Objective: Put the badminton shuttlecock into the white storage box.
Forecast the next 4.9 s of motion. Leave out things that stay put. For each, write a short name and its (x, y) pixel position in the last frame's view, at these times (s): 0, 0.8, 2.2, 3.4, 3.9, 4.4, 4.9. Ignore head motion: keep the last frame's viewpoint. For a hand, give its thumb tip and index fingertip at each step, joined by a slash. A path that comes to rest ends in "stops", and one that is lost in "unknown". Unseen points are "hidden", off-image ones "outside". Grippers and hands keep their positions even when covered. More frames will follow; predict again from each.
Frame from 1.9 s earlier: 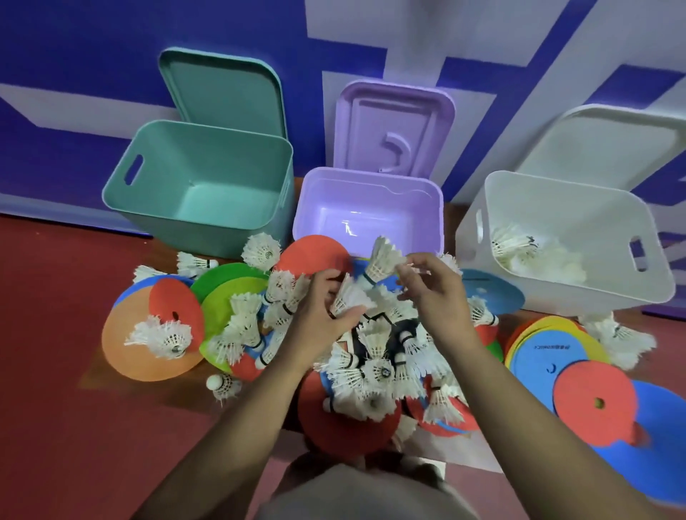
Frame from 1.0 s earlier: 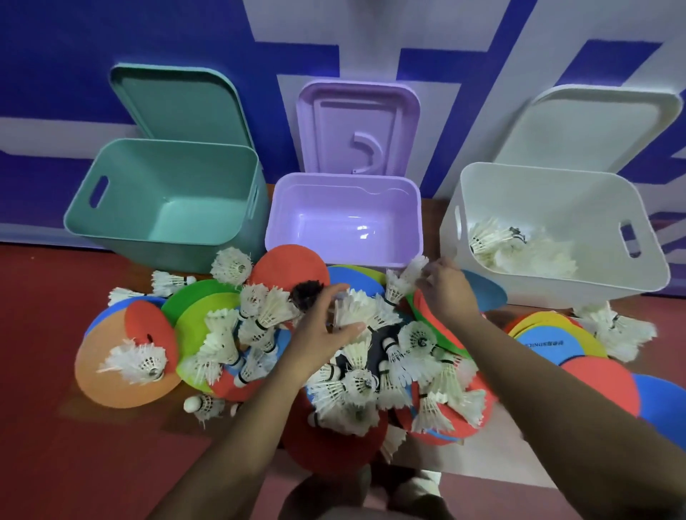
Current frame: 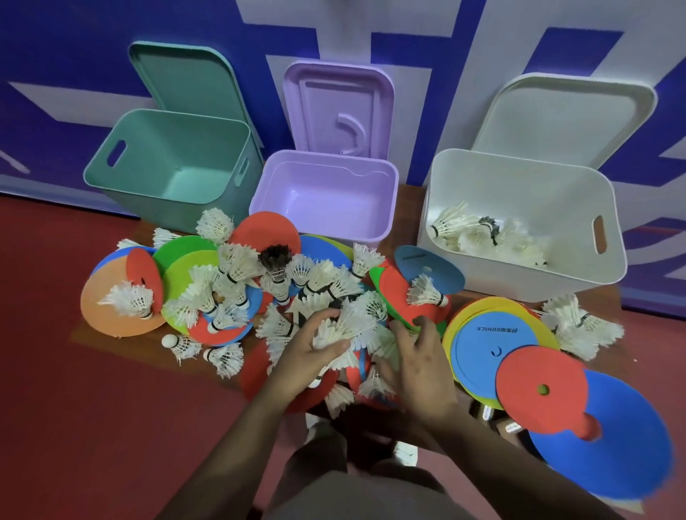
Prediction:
bunch of white shuttlecocks: (343, 330) (380, 333) (380, 329) (471, 218) (458, 204) (458, 204) hidden
bunch of white shuttlecocks: hidden hidden hidden hidden (314, 370) (307, 363) (284, 347)
left hand: (349, 339)/(343, 313) (386, 361)/(388, 324) (400, 362)/(393, 332) (481, 227)/(485, 202) (327, 376)/(317, 339) (298, 379)/(298, 377) (286, 362)/(284, 355)
right hand: (383, 359)/(399, 324) (421, 328)/(410, 312) (488, 334)/(499, 307) (546, 246)/(553, 226) (397, 380)/(410, 365) (361, 382)/(385, 373) (347, 355)/(356, 351)

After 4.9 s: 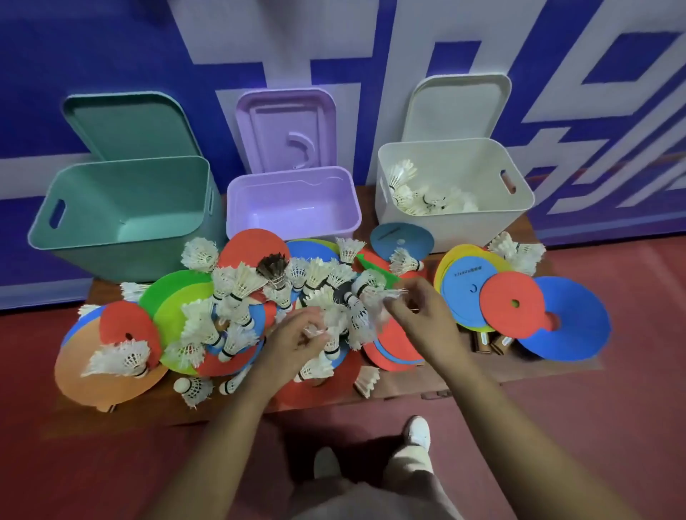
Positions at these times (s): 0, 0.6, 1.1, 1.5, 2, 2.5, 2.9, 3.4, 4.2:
bunch of white shuttlecocks: (325, 322) (319, 335) (308, 319) (308, 308) (336, 291) (380, 245) (451, 162) (464, 163) (458, 192)
left hand: (329, 337)/(325, 331) (335, 348)/(327, 309) (304, 311)/(303, 307) (300, 301)/(322, 298) (338, 304)/(332, 276) (363, 239)/(375, 233) (448, 172)/(440, 152) (464, 172)/(460, 155) (440, 191)/(440, 185)
right hand: (387, 300)/(393, 295) (334, 311)/(345, 325) (367, 307)/(377, 284) (381, 292)/(376, 294) (356, 283)/(346, 287) (399, 236)/(384, 238) (475, 159)/(464, 161) (489, 156)/(484, 153) (490, 190)/(483, 184)

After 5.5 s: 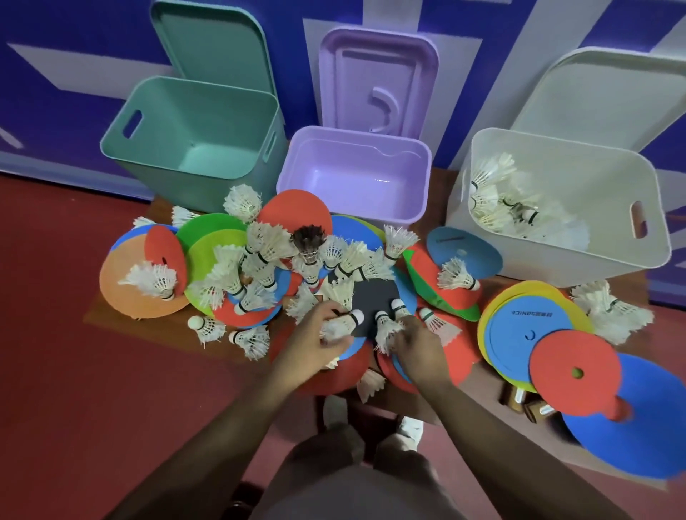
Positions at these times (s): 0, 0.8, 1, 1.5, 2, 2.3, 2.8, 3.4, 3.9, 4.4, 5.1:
bunch of white shuttlecocks: (341, 326) (391, 285) (400, 284) (405, 282) (394, 293) (398, 290) (390, 271) (410, 294) (389, 293) (410, 291) (552, 201)
white shuttlecock: (457, 276) (457, 276) (457, 276) (457, 276) (457, 276) (455, 276) (452, 276) (439, 276) hidden hidden hidden
white shuttlecock: (439, 327) (439, 327) (439, 327) (439, 327) (439, 327) (439, 327) (439, 327) (439, 327) (440, 326) (489, 288) hidden
left hand: (351, 338)/(346, 311) (378, 262)/(383, 258) (394, 275)/(400, 264) (416, 300)/(422, 269) (401, 307)/(400, 275) (402, 298)/(404, 273) (399, 274)/(382, 249) (420, 305)/(423, 281) (391, 308)/(393, 285) (417, 307)/(420, 276) (543, 208)/(569, 167)
right hand: (400, 336)/(398, 332) (433, 301)/(423, 294) (436, 298)/(424, 283) (415, 268)/(414, 254) (423, 295)/(430, 289) (439, 264)/(442, 261) (466, 279)/(460, 268) (439, 283)/(428, 301) (435, 322)/(437, 343) (495, 296)/(495, 295) (640, 177)/(619, 191)

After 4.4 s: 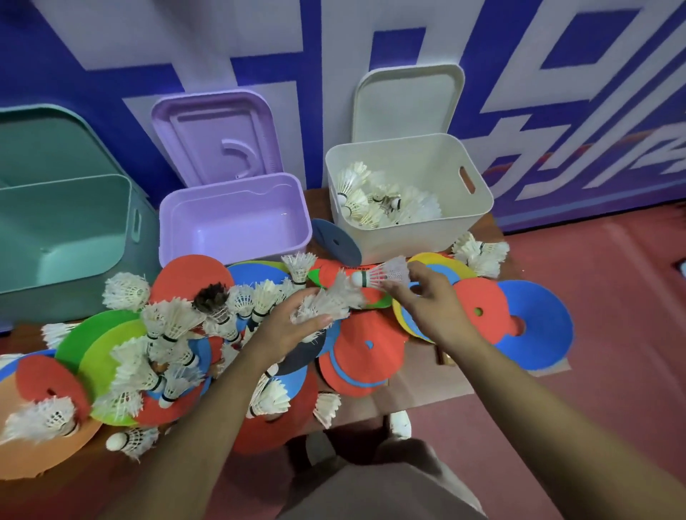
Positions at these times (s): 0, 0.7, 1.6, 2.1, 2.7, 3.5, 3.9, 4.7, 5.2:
bunch of white shuttlecocks: (325, 305) (404, 187) (420, 207) hidden hidden hidden hidden hidden hidden
bunch of white shuttlecocks: (480, 255) (480, 255) (493, 248) (489, 253) (503, 236) (506, 182) (467, 185) stops
bunch of white shuttlecocks: hidden hidden hidden hidden hidden (518, 233) (518, 233) (479, 258) (473, 261)
left hand: (331, 317)/(324, 289) (397, 196)/(402, 159) (474, 262)/(476, 246) (477, 259)/(478, 253) (506, 245)/(502, 242) (501, 206)/(495, 173) (461, 190)/(442, 161) (466, 265)/(464, 256) (475, 264)/(471, 249)
right hand: (383, 281)/(383, 280) (447, 152)/(440, 166) (519, 251)/(508, 230) (507, 259)/(502, 248) (521, 244)/(512, 242) (521, 183)/(513, 172) (491, 164)/(484, 154) (484, 261)/(485, 260) (495, 230)/(499, 217)

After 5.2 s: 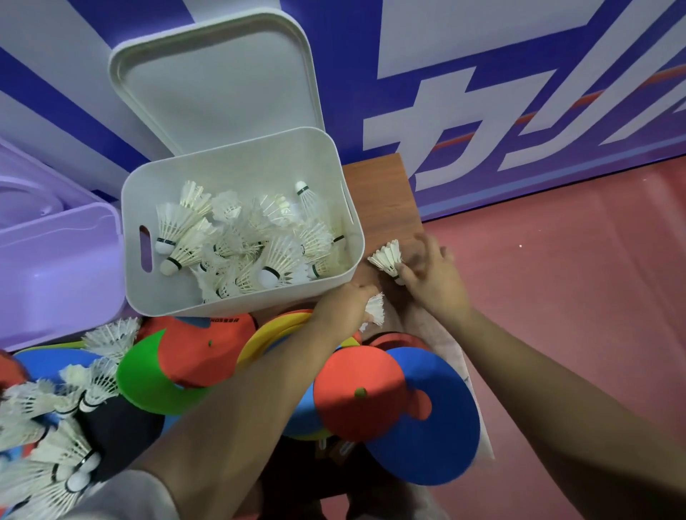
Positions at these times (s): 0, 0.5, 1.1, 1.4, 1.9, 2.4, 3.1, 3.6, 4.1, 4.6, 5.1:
bunch of white shuttlecocks: (372, 310) (393, 294) (381, 249) (230, 217) (214, 255) hidden hidden hidden hidden hidden hidden
white shuttlecock: (388, 261) (419, 251) (407, 218) (220, 212) hidden hidden hidden hidden hidden hidden hidden
bunch of white shuttlecocks: hidden hidden hidden hidden hidden (115, 483) (115, 483) (125, 478) (105, 497) outside outside
left hand: (372, 316)/(373, 291) (395, 300)/(392, 273) (393, 254)/(380, 217) (229, 211)/(218, 196) (189, 220)/(185, 199) outside outside outside/(78, 503) outside outside outside
right hand: (400, 267)/(413, 243) (422, 253)/(425, 260) (416, 220)/(401, 227) (264, 193)/(283, 235) (230, 226)/(249, 194) (72, 412)/(75, 370) outside/(157, 500) outside outside outside outside/(74, 504)

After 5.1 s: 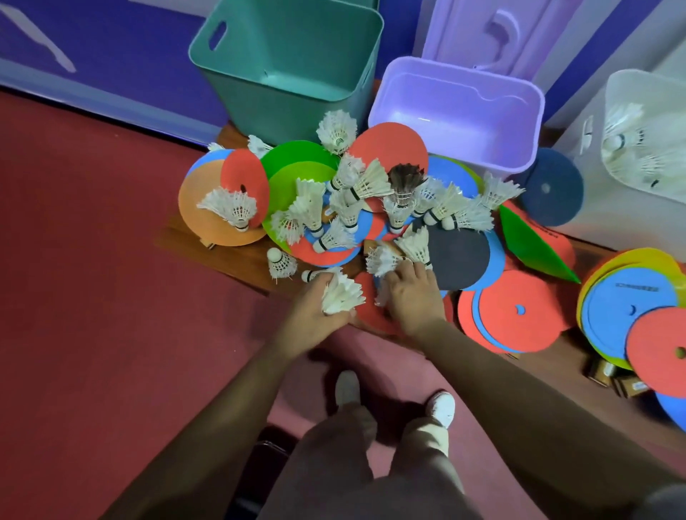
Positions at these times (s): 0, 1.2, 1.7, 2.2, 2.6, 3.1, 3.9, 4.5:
bunch of white shuttlecocks: (342, 294) (363, 280) (373, 268) (368, 273) (358, 272) (490, 194) outside outside
left hand: (355, 314)/(344, 281) (366, 303)/(363, 275) (372, 299)/(367, 257) (374, 283)/(369, 245) (367, 285)/(362, 244) (474, 229)/(498, 171) outside outside
right hand: (395, 291)/(399, 287) (400, 262)/(400, 229) (395, 265)/(408, 260) (416, 229)/(415, 222) (427, 224)/(430, 229) (534, 201)/(538, 212) outside outside

